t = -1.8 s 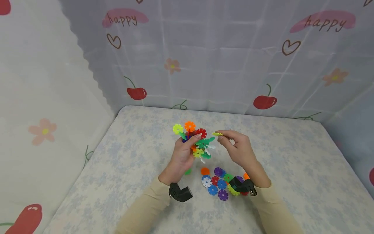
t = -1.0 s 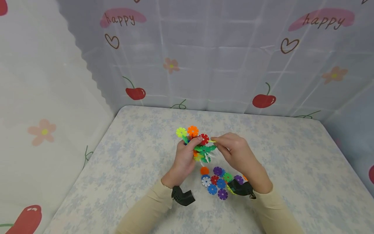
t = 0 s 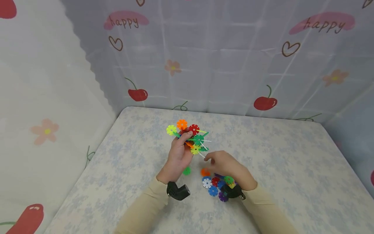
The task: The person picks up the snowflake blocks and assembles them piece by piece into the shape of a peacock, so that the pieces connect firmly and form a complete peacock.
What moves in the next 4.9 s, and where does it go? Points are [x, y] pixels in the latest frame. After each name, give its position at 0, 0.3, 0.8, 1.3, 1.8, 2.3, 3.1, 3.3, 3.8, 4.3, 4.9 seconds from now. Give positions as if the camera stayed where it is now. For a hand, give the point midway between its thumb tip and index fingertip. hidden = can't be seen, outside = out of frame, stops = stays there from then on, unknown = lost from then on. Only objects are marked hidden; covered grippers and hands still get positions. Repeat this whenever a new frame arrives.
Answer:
multicolored snowflake block assembly: [188, 138] [188, 137] [189, 138] [190, 138] [190, 138] [199, 146] [201, 150] [201, 152] [200, 151] [198, 150] [202, 151]
yellow snowflake block: [202, 131] [202, 131] [203, 132] [203, 133] [204, 134] [214, 146] [216, 151] [216, 154] [214, 155] [211, 155] [216, 155]
white snowflake block: [207, 183] [207, 183] [206, 180] [203, 175] [211, 159] [221, 140] [219, 145] [218, 146] [218, 148] [216, 147] [222, 145]
small yellow, green and white block cluster: [196, 150] [195, 150] [196, 151] [196, 151] [195, 152] [198, 160] [195, 162] [193, 164] [192, 163] [190, 162] [194, 162]
left hand: [192, 130] [191, 129] [193, 130] [193, 130] [194, 132] [202, 140] [207, 146] stops
right hand: [207, 165] [206, 173] [207, 176] [208, 177] [211, 164] [220, 145] [219, 148] [218, 150] [217, 150] [214, 151] [220, 148]

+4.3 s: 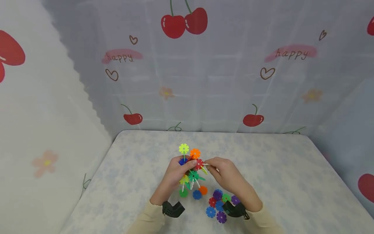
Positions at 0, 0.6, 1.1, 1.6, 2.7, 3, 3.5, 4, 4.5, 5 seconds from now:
multicolored snowflake block assembly: [191, 168] [195, 168] [192, 167] [192, 167] [185, 159] [187, 162] [193, 169] stops
yellow snowflake block: [204, 171] [208, 171] [206, 171] [205, 170] [199, 156] [200, 162] [204, 176] stops
white snowflake block: [206, 164] [211, 163] [208, 164] [206, 163] [199, 149] [201, 155] [207, 170] stops
orange snowflake block: [203, 190] [203, 190] [203, 190] [203, 190] [203, 187] [210, 168] [207, 164] stops
left hand: [197, 163] [199, 163] [198, 163] [198, 163] [188, 153] [190, 155] [197, 164] stops
right hand: [206, 167] [212, 165] [210, 165] [208, 164] [204, 189] [212, 172] [209, 166] stops

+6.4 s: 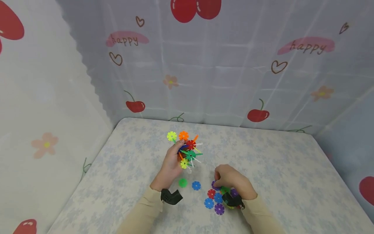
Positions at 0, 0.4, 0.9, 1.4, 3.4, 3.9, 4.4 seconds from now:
multicolored snowflake block assembly: [185, 149] [185, 149] [195, 158] [201, 169] [183, 150] [179, 147] [180, 145]
yellow snowflake block: [198, 150] [197, 151] [205, 164] [211, 175] [195, 153] [194, 148] [193, 144]
white snowflake block: [199, 144] [198, 145] [209, 158] [214, 170] [196, 146] [192, 140] [191, 137]
orange snowflake block: [196, 138] [195, 138] [207, 151] [214, 162] [193, 142] [187, 137] [186, 134]
purple snowflake block: [216, 185] [216, 181] [218, 152] [216, 154] [222, 183] stops
small yellow, green and white block cluster: [185, 164] [184, 164] [189, 171] [191, 178] [199, 204] [196, 212] [202, 164]
left hand: [187, 140] [184, 138] [195, 146] [204, 156] [179, 138] stops
right hand: [217, 185] [218, 184] [221, 153] [218, 155] unknown

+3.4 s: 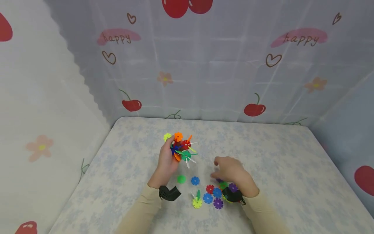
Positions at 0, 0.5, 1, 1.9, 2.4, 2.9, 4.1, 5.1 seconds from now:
multicolored snowflake block assembly: [181, 147] [176, 145] [177, 143] [174, 139] [181, 140] [183, 139] [187, 141] [190, 144]
yellow snowflake block: [192, 150] [191, 145] [190, 141] [190, 134] [190, 130] [193, 128] [197, 130] [199, 131]
white snowflake block: [193, 143] [188, 137] [188, 134] [187, 129] [186, 127] [187, 124] [192, 126] [194, 127]
orange snowflake block: [190, 138] [184, 134] [183, 132] [177, 128] [179, 127] [181, 126] [184, 126] [187, 127]
small yellow, green and white block cluster: [197, 200] [195, 207] [199, 161] [217, 146] [207, 152] [201, 152] [205, 151] [207, 152]
left hand: [175, 135] [170, 135] [173, 136] [174, 135] [182, 138] [187, 138] [189, 141] [191, 142]

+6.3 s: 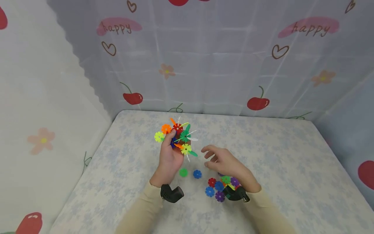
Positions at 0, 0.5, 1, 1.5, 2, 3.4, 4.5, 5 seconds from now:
multicolored snowflake block assembly: [178, 138] [191, 148] [204, 167] [208, 171] [206, 171] [203, 163] [205, 166] [204, 168]
yellow snowflake block: [185, 125] [203, 149] [214, 176] [216, 182] [213, 180] [215, 168] [216, 172] [214, 173]
white snowflake block: [179, 120] [205, 142] [219, 172] [221, 177] [218, 177] [218, 161] [219, 166] [218, 167]
blue snowflake block: [198, 174] [207, 161] [218, 147] [216, 153] [218, 153] [209, 143] [211, 146] [211, 149]
orange snowflake block: [173, 121] [201, 137] [219, 164] [220, 170] [218, 169] [215, 155] [217, 158] [216, 160]
purple snowflake block: [223, 171] [223, 171] [223, 171] [223, 171] [223, 171] [223, 171] [216, 150] [214, 153]
small yellow, green and white block cluster: [187, 150] [189, 163] [193, 177] [193, 180] [192, 180] [194, 175] [194, 178] [194, 179]
left hand: [178, 129] [189, 135] [208, 153] [210, 160] [209, 160] [207, 151] [210, 154] [211, 156]

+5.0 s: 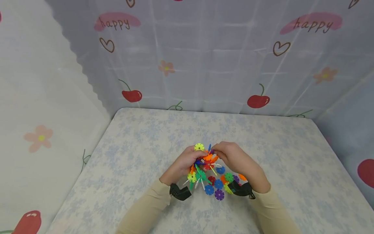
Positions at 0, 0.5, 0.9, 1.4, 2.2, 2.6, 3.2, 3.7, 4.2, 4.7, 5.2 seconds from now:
multicolored snowflake block assembly: [203, 166] [200, 157] [198, 155] [202, 160] [202, 160] [201, 159] [199, 158] [199, 158] [201, 162] [203, 169] [204, 170]
yellow snowflake block: [213, 172] [212, 155] [211, 155] [210, 169] [210, 169] [210, 167] [209, 167] [209, 167] [207, 174] [205, 185] [205, 186]
white snowflake block: [217, 165] [213, 148] [211, 149] [215, 165] [214, 164] [214, 163] [213, 163] [213, 163] [213, 171] [210, 183] [211, 184]
blue snowflake block: [210, 148] [199, 137] [198, 135] [205, 140] [204, 140] [203, 139] [204, 139] [204, 139] [210, 145] [216, 156] [216, 158]
orange snowflake block: [215, 159] [208, 144] [207, 144] [215, 159] [214, 158] [214, 155] [213, 156] [213, 157] [215, 164] [214, 177] [215, 178]
purple snowflake block: [213, 151] [205, 137] [203, 137] [211, 142] [209, 142] [207, 141] [209, 141] [210, 141] [214, 149] [218, 163] [218, 163]
small yellow, green and white block cluster: [192, 177] [194, 171] [192, 169] [193, 171] [193, 172] [193, 171] [191, 170] [190, 170] [189, 172] [188, 176] [187, 177]
blue snowflake block: [220, 170] [220, 169] [219, 157] [214, 146] [210, 148] [210, 147] [211, 148] [211, 149] [214, 156] hidden hidden
green snowflake block: [229, 177] [229, 177] [229, 177] [229, 177] [229, 177] [229, 177] [229, 177] [228, 167] [228, 157] [213, 151] [213, 153]
left hand: [210, 155] [203, 142] [201, 143] [206, 147] [205, 147] [203, 145] [197, 140] [196, 140] [201, 147] [206, 153] [206, 153]
right hand: [214, 153] [221, 170] [222, 160] [217, 147] [213, 150] [222, 148] [236, 169] [223, 177] [227, 154] [218, 151] [218, 153]

